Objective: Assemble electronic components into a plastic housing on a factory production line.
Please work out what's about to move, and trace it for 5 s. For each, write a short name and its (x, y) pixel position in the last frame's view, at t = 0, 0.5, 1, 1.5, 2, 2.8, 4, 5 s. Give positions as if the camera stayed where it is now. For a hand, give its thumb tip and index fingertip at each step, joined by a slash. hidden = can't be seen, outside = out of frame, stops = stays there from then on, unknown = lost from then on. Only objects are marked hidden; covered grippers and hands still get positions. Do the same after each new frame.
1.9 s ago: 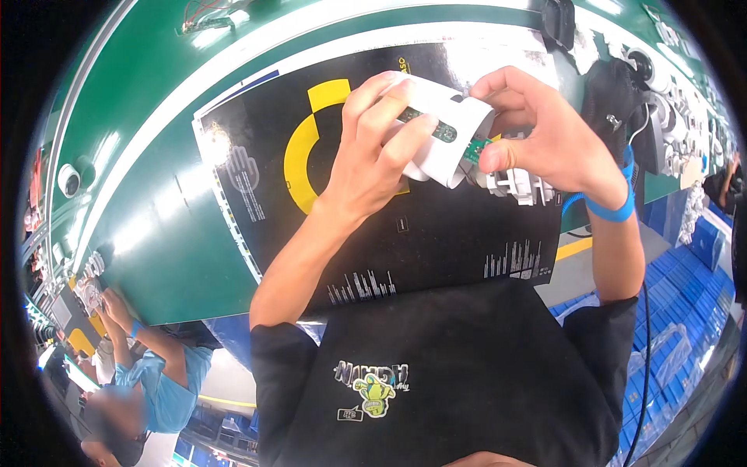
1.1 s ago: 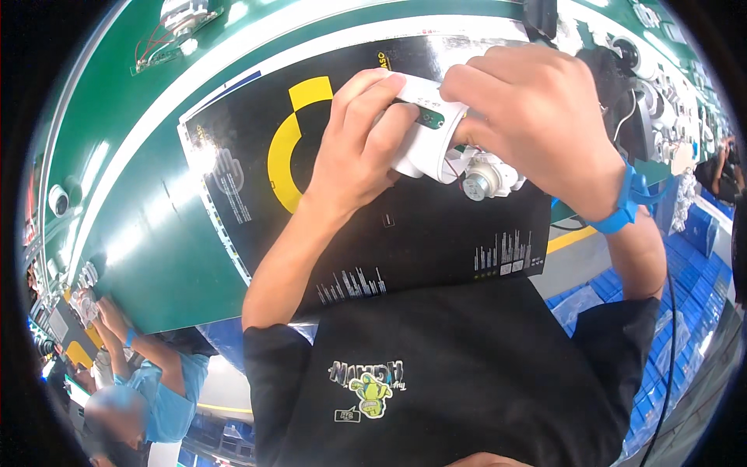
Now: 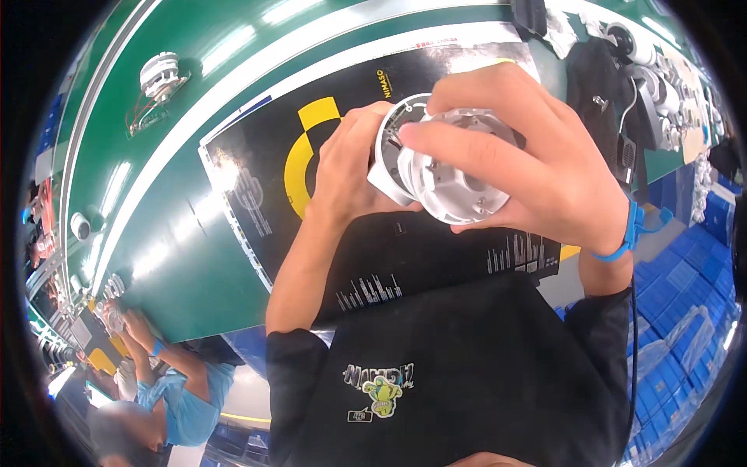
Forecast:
white cylindrical plastic housing: (399, 149) (410, 153) (418, 151) (403, 146) (400, 157) outside outside outside
white motor assembly with wired circuit boards: (461, 169) (468, 145) (467, 138) hidden hidden hidden hidden hidden
white cylindrical plastic housing: hidden hidden hidden hidden hidden outside (409, 50) (280, 57)
white motor assembly with wired circuit boards: hidden hidden hidden hidden hidden outside outside (484, 78)
left hand: (420, 187)/(399, 111) (437, 177)/(408, 106) (434, 182)/(412, 109) (384, 229)/(345, 74) (428, 180)/(422, 98) outside (346, 55)/(368, 36) (211, 104)/(265, 50)
right hand: (463, 206)/(417, 140) (464, 217)/(441, 109) (474, 225)/(435, 92) (403, 206)/(409, 68) (403, 188)/(394, 91) (393, 141)/(401, 91) outside (495, 105)/(480, 25)

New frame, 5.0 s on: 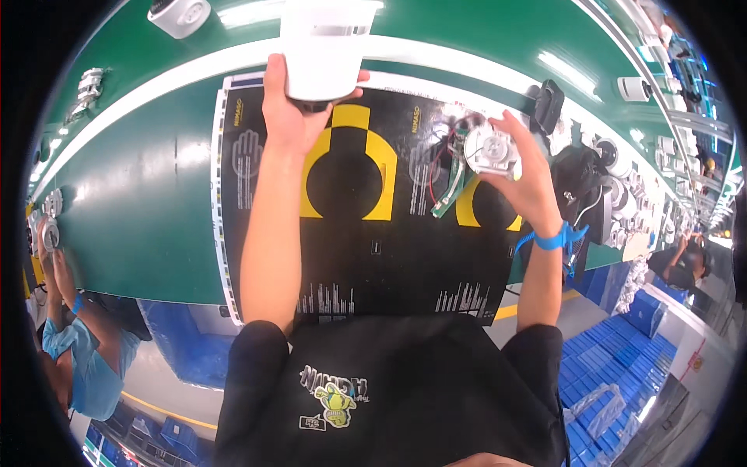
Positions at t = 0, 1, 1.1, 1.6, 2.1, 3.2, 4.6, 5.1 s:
white cylindrical plastic housing: (324, 49) (377, 152) (376, 153) (390, 160) (387, 170) (386, 174) (370, 187) (419, 224)
white motor assembly with wired circuit boards: (490, 149) (491, 126) (491, 126) (495, 144) (477, 159) (480, 157) (486, 172) (502, 197)
left hand: (263, 55)/(333, 38) (320, 200)/(387, 107) (317, 200)/(388, 112) (327, 201)/(399, 128) (321, 209)/(397, 139) (333, 214)/(399, 144) (342, 218)/(407, 147) (423, 218)/(495, 216)
right hand: (486, 173)/(507, 108) (440, 180)/(446, 163) (438, 173)/(443, 159) (550, 255)/(550, 233) (417, 243)/(430, 224) (401, 241)/(403, 221) (462, 275)/(468, 263) (477, 304)/(491, 284)

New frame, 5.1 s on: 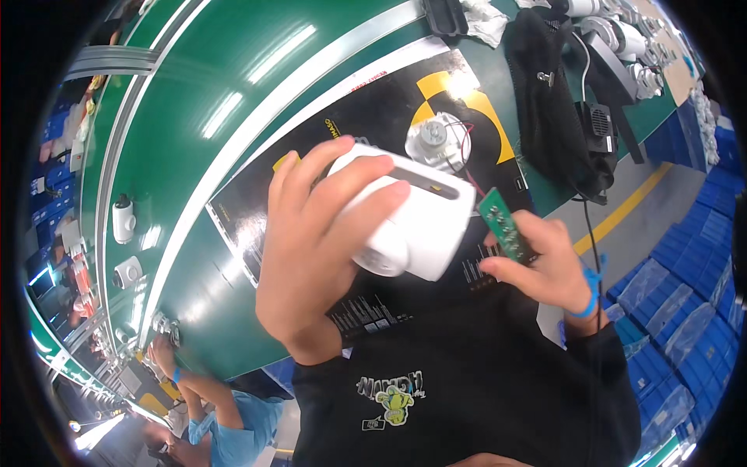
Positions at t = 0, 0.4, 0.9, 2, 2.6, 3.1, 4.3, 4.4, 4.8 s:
white cylindrical plastic housing: (403, 212) (365, 160) (347, 162) (364, 171) (371, 171) (389, 179) (434, 223) (429, 223) (412, 217)
white motor assembly with wired circuit boards: (439, 142) (466, 130) (371, 101) (390, 112) (390, 110) (421, 124) (509, 208) (506, 193) (502, 184)
left hand: (360, 226)/(401, 187) (364, 162)/(328, 129) (361, 158)/(305, 163) (353, 174)/(337, 162) (364, 176)/(351, 156) (384, 185)/(375, 169) (435, 247)/(436, 247) (429, 240)/(431, 239) (405, 226)/(409, 224)
right hand: (481, 270)/(493, 237) (457, 204)/(454, 160) (416, 182)/(391, 162) (403, 179)/(399, 169) (417, 172)/(405, 153) (417, 185)/(423, 164) (448, 255)/(431, 234) (449, 248)/(437, 224) (538, 145)/(477, 117)

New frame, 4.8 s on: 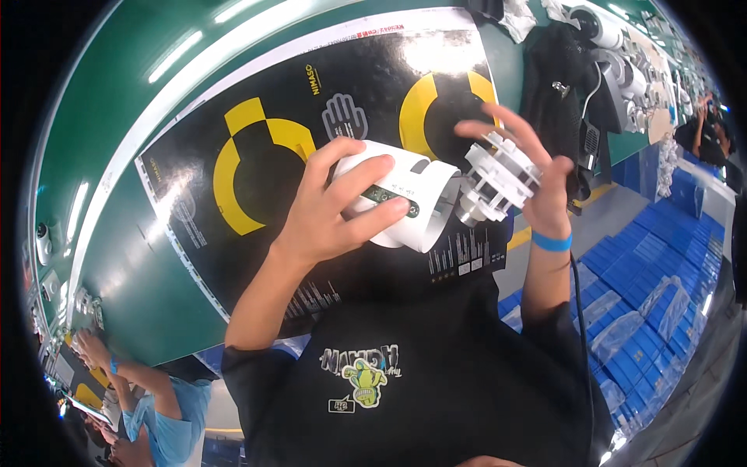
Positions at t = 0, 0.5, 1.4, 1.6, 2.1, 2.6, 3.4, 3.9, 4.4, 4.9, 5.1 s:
white cylindrical plastic housing: (399, 195) (396, 158) (404, 167) (359, 143) (374, 172) (374, 181) (372, 178) (357, 162) outside outside outside
white motor assembly with wired circuit boards: (498, 179) (463, 158) (405, 180) (347, 150) (348, 191) (359, 217) (377, 229) (345, 183) outside outside outside
crumpled white cloth: (517, 18) (517, 18) (517, 18) (517, 18) (517, 18) (517, 18) (517, 18) (517, 18) (517, 18) (506, 12) (504, 7)
left hand: (380, 203)/(406, 204) (392, 205)/(363, 149) (408, 235)/(428, 146) (372, 194)/(365, 99) (374, 219)/(377, 88) (373, 230)/(370, 129) (391, 240)/(389, 155) (396, 199)/(375, 83) outside outside outside
right hand: (569, 159)/(490, 105) (414, 237)/(430, 113) (382, 224)/(349, 120) (359, 216)/(343, 108) (346, 204)/(375, 107) (353, 181)/(385, 109) (361, 175)/(411, 128) (349, 180)/(428, 94) (550, 32)/(562, 26) (514, 21)/(521, 25) (518, 25)/(530, 30)

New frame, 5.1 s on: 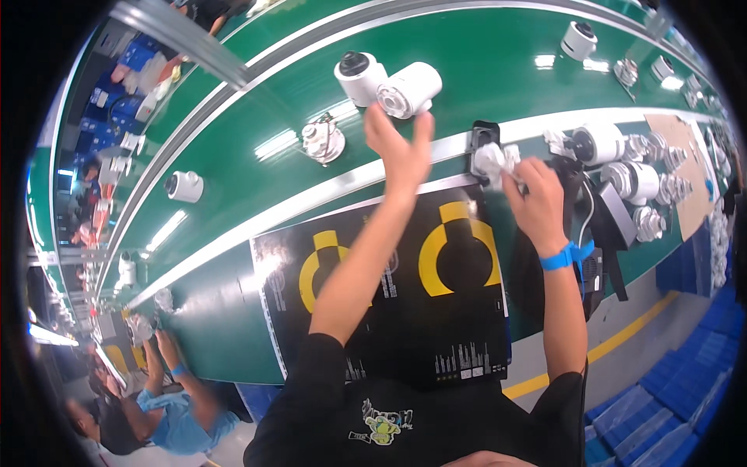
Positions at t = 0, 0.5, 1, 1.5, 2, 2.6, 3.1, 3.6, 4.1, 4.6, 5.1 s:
crumpled white cloth: (495, 162) (457, 247) (426, 213) (514, 192) stops
white cylindrical plastic housing: (579, 41) (579, 41) (579, 41) (579, 41) (579, 41) (579, 41) (506, 38) (379, 288) (362, 275) (355, 267) (289, 240)
white motor assembly with wired circuit boards: (626, 72) (626, 72) (626, 72) (626, 72) (626, 72) (626, 72) (626, 72) (626, 72) (626, 72) (501, 35) (300, 213)
left hand: (427, 119)/(375, 103) (427, 250)/(457, 219) (379, 228)/(383, 190) (407, 258)/(396, 249) (365, 241)/(356, 221) (377, 239)/(377, 222) (379, 244)/(370, 221) (342, 265)/(394, 250) (336, 254)/(384, 244) (330, 244)/(378, 235) (249, 237)/(279, 201)
right hand: (506, 177)/(516, 179) (440, 284)/(433, 249) (450, 247)/(418, 220) (517, 248)/(497, 244) (507, 283)/(500, 258) (540, 45)/(579, 44) (487, 41)/(514, 22) (404, 247)/(370, 244) (579, 94)/(585, 67) (497, 63)/(504, 33) (429, 199)/(395, 127)

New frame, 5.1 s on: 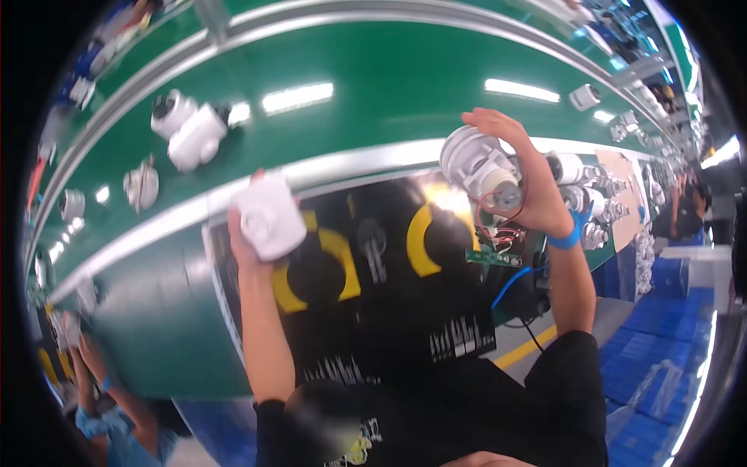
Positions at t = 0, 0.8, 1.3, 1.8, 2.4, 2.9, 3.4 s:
white cylindrical plastic housing: (270, 217) (276, 215) (293, 271) (301, 274) (300, 279) (349, 244) (317, 233)
white motor assembly with wired circuit boards: (483, 172) (351, 222) (351, 222) (395, 268) (404, 282) (417, 276) (416, 287)
left hand: (229, 206)/(263, 171) (242, 192)/(280, 155) (260, 289)/(324, 204) (270, 309)/(331, 220) (302, 257)/(334, 227) (366, 274)/(361, 223) (316, 248)/(311, 188)
right hand: (473, 192)/(478, 124) (434, 221)/(427, 213) (498, 206)/(495, 197) (419, 313)/(421, 296) (408, 278)/(396, 272) (452, 258)/(448, 246) (456, 259)/(449, 245)

